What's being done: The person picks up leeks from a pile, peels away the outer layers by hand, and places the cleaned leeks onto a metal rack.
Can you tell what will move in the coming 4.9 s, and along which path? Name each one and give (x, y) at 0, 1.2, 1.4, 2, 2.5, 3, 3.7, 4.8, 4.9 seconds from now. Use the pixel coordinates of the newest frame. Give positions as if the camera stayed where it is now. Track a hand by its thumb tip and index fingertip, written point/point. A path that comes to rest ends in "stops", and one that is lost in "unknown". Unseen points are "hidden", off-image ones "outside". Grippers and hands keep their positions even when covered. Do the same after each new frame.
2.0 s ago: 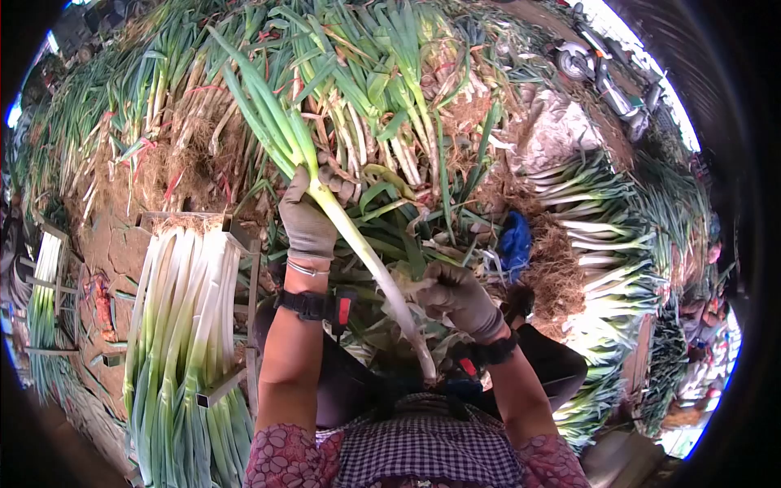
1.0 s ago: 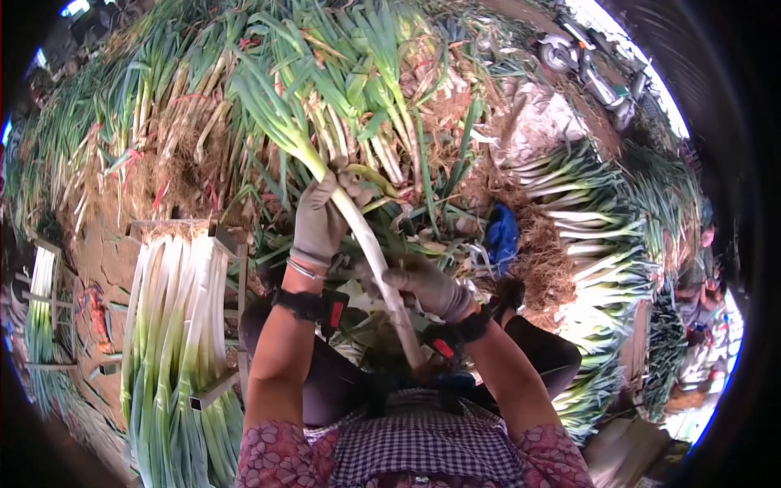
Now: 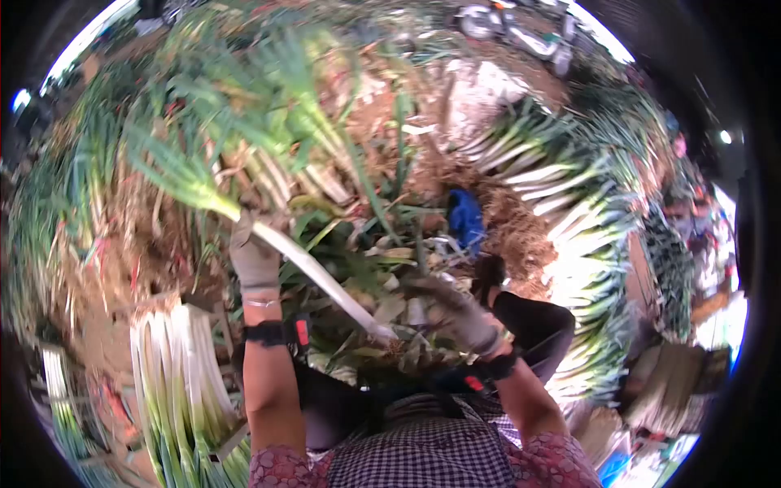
leek with long white stalk: (262, 232) (498, 187) (650, 249) (586, 393) hidden hidden hidden hidden hidden
slender leek: hidden hidden hidden hidden hidden (324, 176) (254, 218) (267, 237) (273, 244)
left hand: (246, 213)/(252, 199) (440, 143)/(438, 133) (672, 277)/(674, 254) (473, 238)/(469, 225) (362, 267)/(361, 266) (313, 268)/(322, 264) (242, 220)/(249, 216) (248, 219)/(253, 216) (251, 218)/(256, 216)
right hand: (423, 313)/(411, 292) (571, 305)/(575, 279) (613, 370)/(610, 355) (538, 400)/(534, 399) (596, 235)/(594, 221) (350, 213)/(347, 205) (329, 260)/(332, 244) (377, 340)/(365, 330) (424, 356)/(419, 345)

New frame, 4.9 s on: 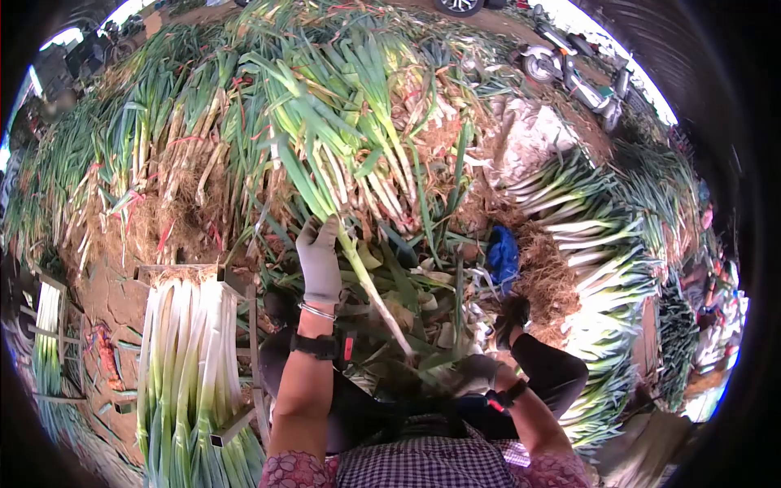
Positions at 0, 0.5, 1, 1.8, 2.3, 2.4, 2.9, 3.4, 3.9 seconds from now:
slender leek: (348, 246) (356, 240) (363, 243) (345, 254) (333, 251) (334, 256) (359, 238) (367, 249) (363, 245)
left hand: (332, 217)/(336, 215) (348, 218)/(354, 218) (367, 237)/(368, 238) (337, 223)/(336, 225) (332, 227)/(331, 226) (322, 223)/(321, 223) (364, 238)/(364, 235) (369, 233)/(365, 236) (376, 235)/(370, 229)
right hand: (455, 380)/(451, 369) (389, 318)/(397, 308) (373, 280)/(384, 263) (451, 326)/(456, 318) (411, 294)/(412, 281) (466, 293)/(459, 287) (378, 270)/(381, 256) (378, 274)/(391, 254) (375, 278)/(388, 267)

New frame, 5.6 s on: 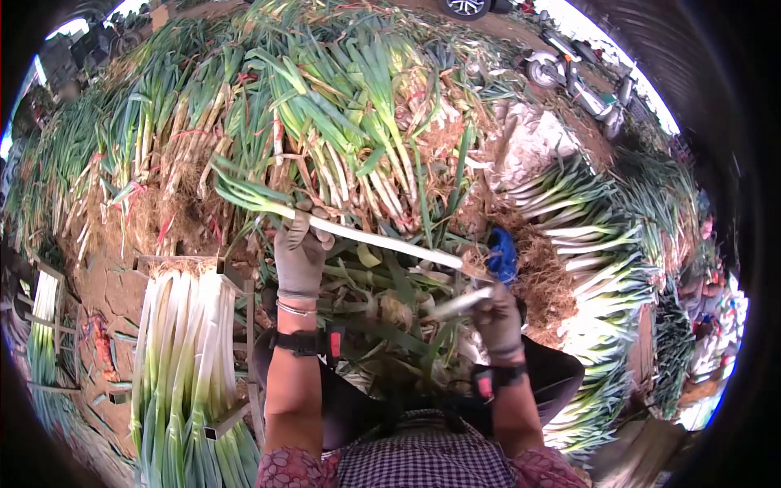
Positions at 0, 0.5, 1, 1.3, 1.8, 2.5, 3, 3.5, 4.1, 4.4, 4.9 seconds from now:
slender leek: (323, 224) (325, 239) (319, 207) (615, 288) hidden hidden hidden hidden hidden hidden hidden
leek with broad green leaves: (392, 128) (392, 128) hidden hidden hidden (398, 122) (405, 150) (380, 243) (283, 258) (257, 246) (310, 223)
left hand: (298, 208)/(310, 202) (299, 213)/(317, 198) (331, 194)/(339, 184) (600, 268)/(600, 259) (495, 279)/(494, 268) (391, 247)/(397, 240) (394, 232)/(396, 228) (380, 228)/(389, 216) (301, 216)/(312, 215) (267, 219)/(274, 215) (327, 226)/(326, 210)
right hand: (498, 288)/(483, 292) (421, 356)/(412, 328) (469, 341)/(468, 321) (585, 376)/(599, 355) (592, 415)/(599, 411) (397, 194)/(418, 176) (417, 267)/(421, 263) (397, 281)/(392, 254) (339, 269)/(339, 248) (368, 300)/(366, 269) (359, 273)/(365, 249)

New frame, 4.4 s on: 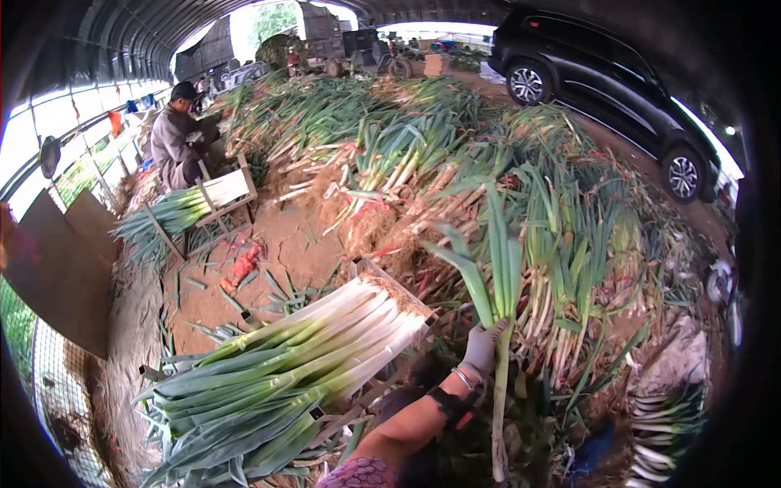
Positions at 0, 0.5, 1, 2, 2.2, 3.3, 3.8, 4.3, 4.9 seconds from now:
leek with broad green leaves: (504, 335) (540, 350) (535, 359) (511, 346) (524, 348) (537, 347) (597, 355) hidden hidden
left hand: (504, 318)/(507, 318) (544, 351)/(546, 340) (543, 339)/(539, 336) (532, 336)/(529, 342) (539, 337)/(549, 339) (525, 335)/(541, 344) (606, 351)/(609, 348) (590, 425)/(594, 417) (547, 405)/(548, 402)
right hand: (522, 415)/(536, 394) (533, 393)/(550, 380) (554, 404)/(558, 396) (540, 455)/(541, 443) (523, 441)/(520, 432) (530, 457)/(546, 437) (560, 475)/(563, 457) (636, 434)/(640, 431) (563, 359)/(573, 347)

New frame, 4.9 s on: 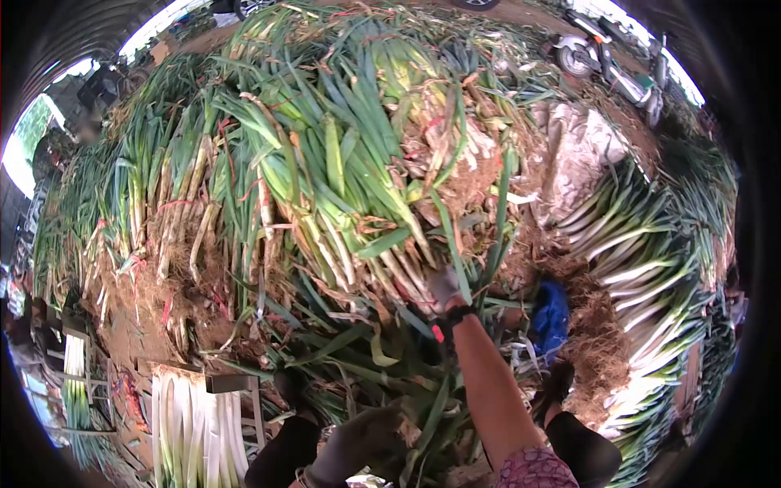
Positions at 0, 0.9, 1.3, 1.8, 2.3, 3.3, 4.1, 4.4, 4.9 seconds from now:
thick leek with fanned leaves: (403, 210) (355, 420) (382, 416) (383, 410) (344, 411) (343, 437) (318, 434) (295, 426) (298, 429)
left hand: (389, 429)/(397, 411) (328, 391)/(363, 373) (378, 416)/(387, 397) (373, 390)/(403, 376) (327, 363)/(337, 351) (319, 403)/(340, 388) (293, 433)/(311, 392) (302, 417)/(310, 397) (304, 409)/(305, 390)
right hand: (419, 272)/(420, 252) (438, 480)/(434, 469) (388, 439)/(416, 395) (389, 430)/(406, 395) (426, 476)/(430, 457) (393, 468)/(403, 446) (359, 455)/(360, 423) (326, 434)/(341, 420) (319, 445)/(334, 427)

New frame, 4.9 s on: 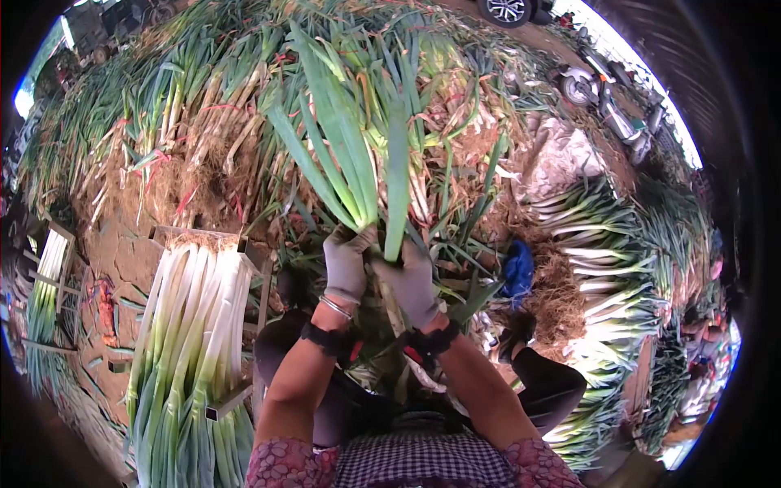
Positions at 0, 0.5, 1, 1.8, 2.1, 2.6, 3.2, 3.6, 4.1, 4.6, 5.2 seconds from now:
thick leek with fanned leaves: (369, 234) (343, 230) (379, 224) (337, 217) (369, 227) (372, 232) (396, 246) (373, 236) (375, 238) (351, 235) (337, 215)
left hand: (370, 226)/(369, 217) (336, 207)/(334, 199) (375, 212)/(385, 188) (312, 198)/(342, 174) (346, 208)/(372, 196) (371, 216)/(379, 203) (392, 236)/(400, 222) (371, 219)/(374, 214) (385, 223)/(380, 216) (350, 212)/(349, 211) (359, 210)/(363, 213)
right hand: (374, 262)/(387, 247) (443, 345)/(450, 331) (396, 263)/(401, 258) (449, 373)/(444, 369) (415, 284)/(424, 265) (409, 265)/(418, 251) (414, 256)/(418, 253) (490, 299)/(483, 292) (391, 278)/(397, 265) (434, 330)/(444, 310) (457, 348)/(454, 339)

